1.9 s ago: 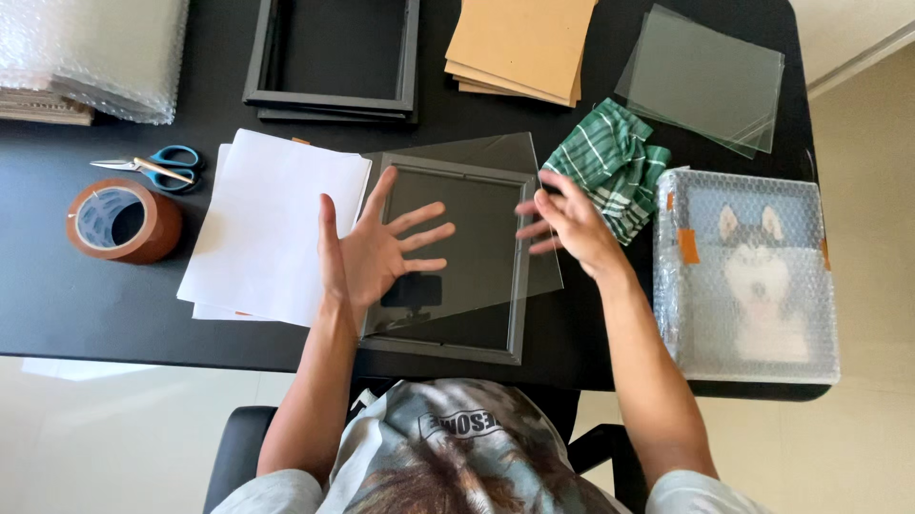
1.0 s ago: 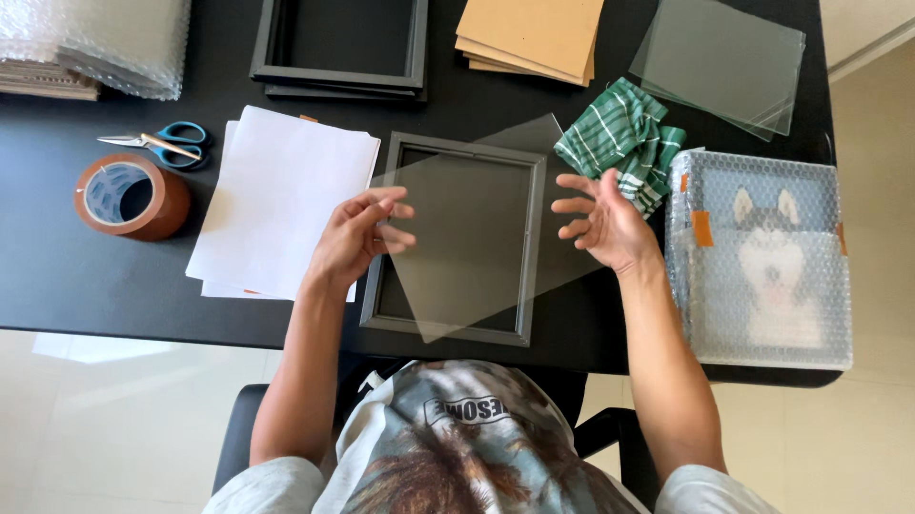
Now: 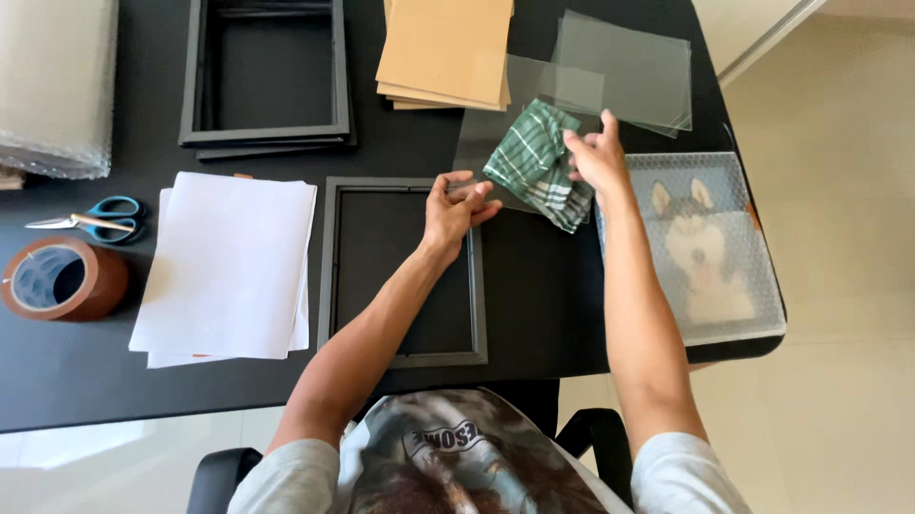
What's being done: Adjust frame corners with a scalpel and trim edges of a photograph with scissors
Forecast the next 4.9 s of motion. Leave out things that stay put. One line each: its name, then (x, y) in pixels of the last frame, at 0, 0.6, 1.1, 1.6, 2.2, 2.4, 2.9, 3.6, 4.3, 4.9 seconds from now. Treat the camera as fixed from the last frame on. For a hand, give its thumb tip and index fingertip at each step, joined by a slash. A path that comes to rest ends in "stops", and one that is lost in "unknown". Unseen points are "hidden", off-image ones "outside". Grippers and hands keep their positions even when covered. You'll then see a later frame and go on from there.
clear glass pane: (529, 136) (520, 108) (520, 116) stops
dark gray picture frame: (402, 271) (402, 271) (400, 260) (397, 276) (393, 279) (387, 278) (371, 282) stops
wooden-handled scalpel: (100, 223) (100, 223) (100, 223) (100, 223) (100, 223) (100, 223) (100, 223) (89, 218) (147, 182) (426, 228)
left hand: (481, 186)/(469, 177) (498, 158)/(467, 162) (398, 199)/(395, 174) (400, 197)/(392, 198) (383, 202)/(374, 192) (360, 203)/(354, 193) (299, 246)/(292, 235) (163, 259)/(150, 249) (175, 238)/(141, 227) (400, 219)/(396, 212)
right hand: (566, 133)/(606, 114) (555, 100)/(580, 93) (472, 204)/(479, 191) (413, 207)/(406, 192) (407, 200)/(402, 192) (407, 204)/(400, 189) (357, 237)/(348, 223) (115, 221)/(117, 204) (179, 190)/(182, 191) (429, 237)/(419, 236)

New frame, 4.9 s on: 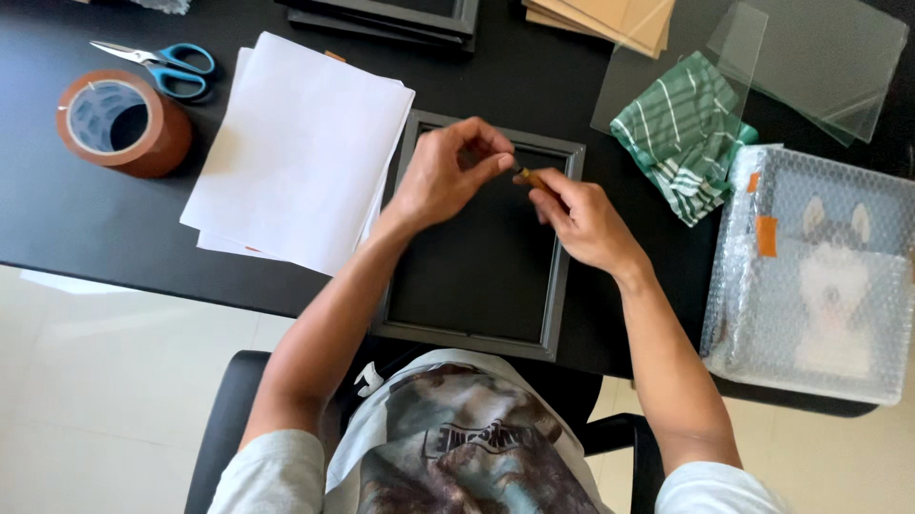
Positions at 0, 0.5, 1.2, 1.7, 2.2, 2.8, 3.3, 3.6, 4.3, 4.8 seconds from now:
dark gray picture frame: (479, 234) (478, 222) (473, 218) (477, 214) (478, 212) (480, 215) (478, 218) (477, 215) (476, 207) (475, 206)
wooden-handled scalpel: (532, 177) (530, 149) (522, 146) (524, 142) (531, 141) (538, 138) (527, 142) (527, 132) (539, 122) (534, 131)
left hand: (510, 158)/(508, 148) (478, 145)/(486, 118) (463, 129)/(484, 117) (469, 131)/(487, 117) (467, 133)/(486, 117) (464, 134)/(486, 121) (465, 130)/(486, 110) stops
right hand: (535, 190)/(520, 184) (525, 148)/(529, 143) (520, 145)/(524, 138) (519, 139)/(535, 141) (515, 137)/(535, 140) (525, 143)/(534, 136) (508, 141)/(528, 137) (509, 128)/(528, 132) (533, 116)/(540, 123) (515, 123)/(532, 128)

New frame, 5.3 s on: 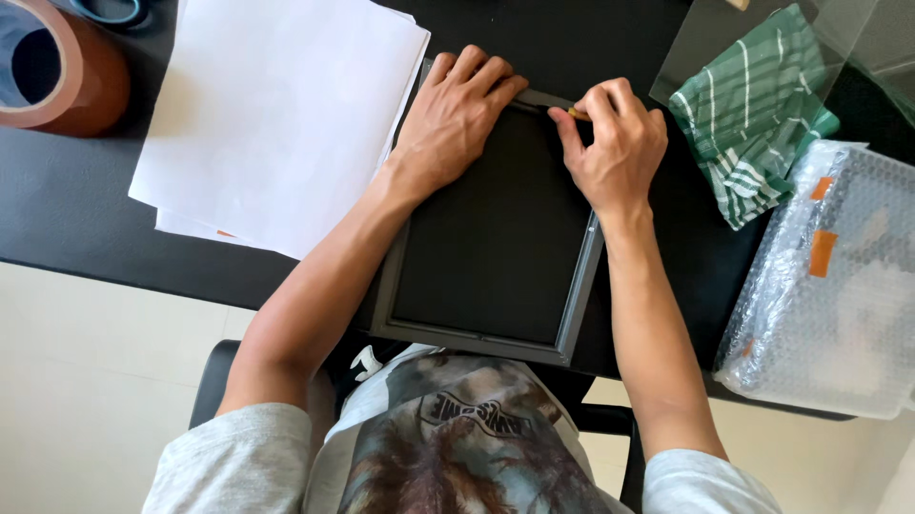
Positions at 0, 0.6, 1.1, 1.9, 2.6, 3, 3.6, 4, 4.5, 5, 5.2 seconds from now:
dark gray picture frame: (499, 220) (505, 237) (515, 245) stops
wooden-handled scalpel: (576, 113) (586, 127) (651, 237) (589, 186) (585, 171) (590, 166) (586, 168) (601, 168) (587, 169) stops
left hand: (495, 99)/(521, 80) (424, 258)/(387, 246) (454, 178)/(468, 153) (523, 158)/(521, 129) (523, 144)/(532, 134) stops
right hand: (553, 102)/(581, 116) (566, 134)/(591, 127) (641, 247)/(663, 246) (577, 185)/(598, 188) (571, 170)/(595, 179) (575, 162)/(600, 172) (564, 159)/(596, 174) (572, 169)/(605, 175) (556, 159)/(600, 178) (558, 173)/(601, 180) (558, 166)/(600, 180)

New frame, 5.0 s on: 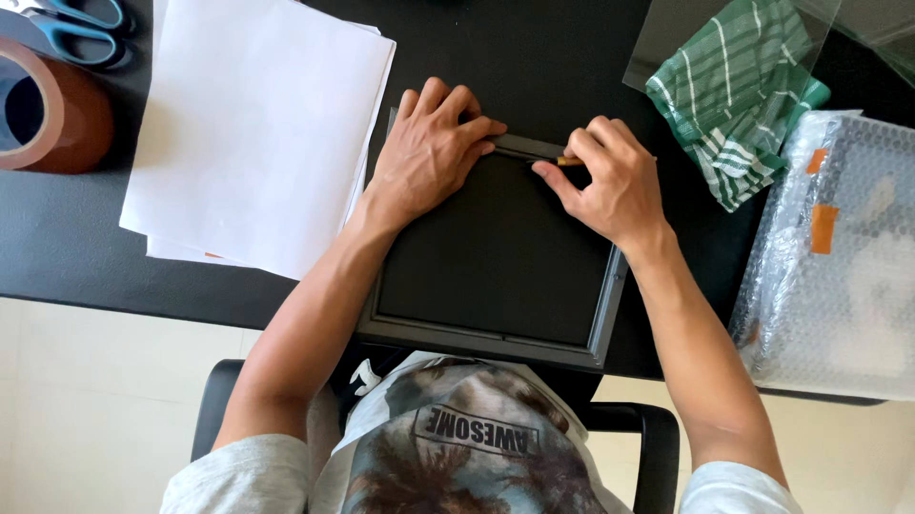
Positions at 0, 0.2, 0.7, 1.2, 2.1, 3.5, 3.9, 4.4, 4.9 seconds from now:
dark gray picture frame: (496, 243) (496, 243) (498, 241) (530, 218) (512, 256) (510, 244) (507, 248) stops
wooden-handled scalpel: (566, 161) (567, 161) (577, 152) (643, 166) (629, 247) (557, 142) stops
left hand: (492, 142)/(501, 125) (492, 138)/(501, 124) (493, 138)/(500, 122) (471, 186)/(467, 155) (507, 143)/(513, 114) (498, 114)/(507, 104) (502, 122)/(503, 108) stops
right hand: (533, 165)/(577, 168) (532, 158)/(576, 168) (538, 148)/(584, 158) (611, 168)/(646, 164) (602, 242)/(623, 250) (543, 141)/(569, 140) stops

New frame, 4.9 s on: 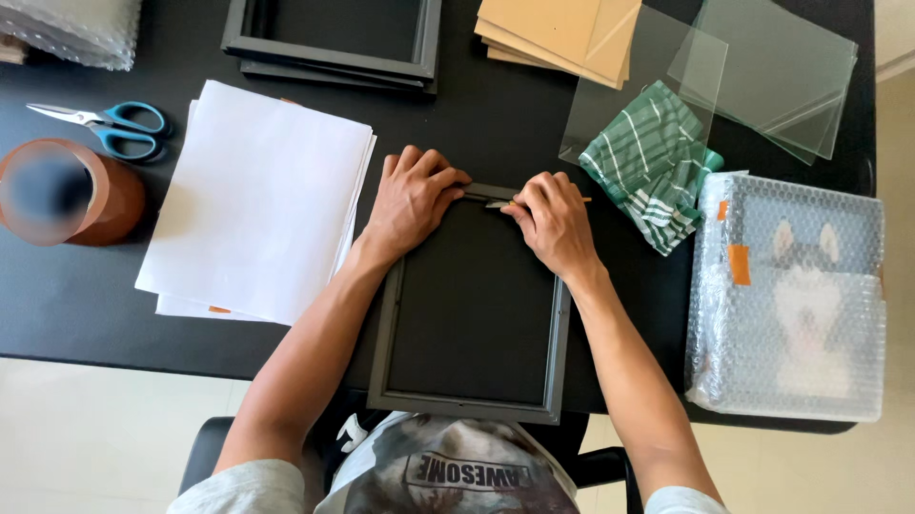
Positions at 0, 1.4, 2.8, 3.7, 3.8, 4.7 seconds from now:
dark gray picture frame: (473, 301) (475, 301) (480, 303) (494, 291) (486, 284) (500, 303)
wooden-handled scalpel: (515, 204) (509, 200) (530, 177) (546, 193) (560, 197) (561, 244)
left hand: (464, 192)/(466, 183) (461, 196)/(460, 189) (463, 198)/(464, 189) (432, 196)/(429, 174) (414, 226)/(403, 215) (471, 222)/(469, 204)
right hand: (504, 205)/(522, 207) (498, 197)/(519, 204) (504, 198)/(532, 179) (531, 203)/(546, 190) (547, 205)/(564, 198) (551, 254)/(562, 242)

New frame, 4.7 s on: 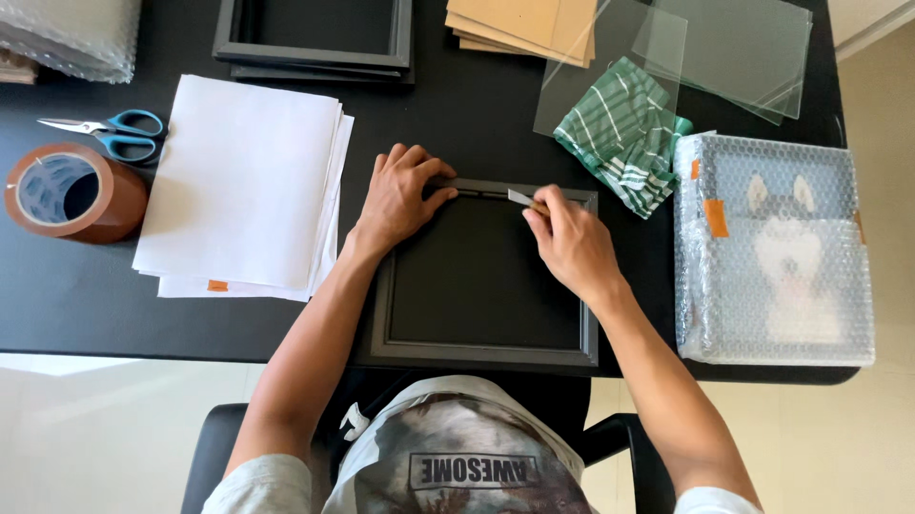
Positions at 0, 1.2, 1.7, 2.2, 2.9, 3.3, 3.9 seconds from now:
wooden-handled scalpel: (536, 206) (502, 214) (515, 207) (507, 206) (510, 204) (507, 203) (504, 198)
left hand: (452, 196)/(448, 179) (474, 214)/(468, 208) (463, 201)/(455, 179) (450, 200)/(445, 181) stops
right hand: (527, 215)/(537, 204) (489, 220)/(495, 214) (502, 211)/(510, 207) (501, 212)/(509, 205) (500, 208)/(512, 205) (499, 206)/(510, 203) (495, 201)/(509, 198)

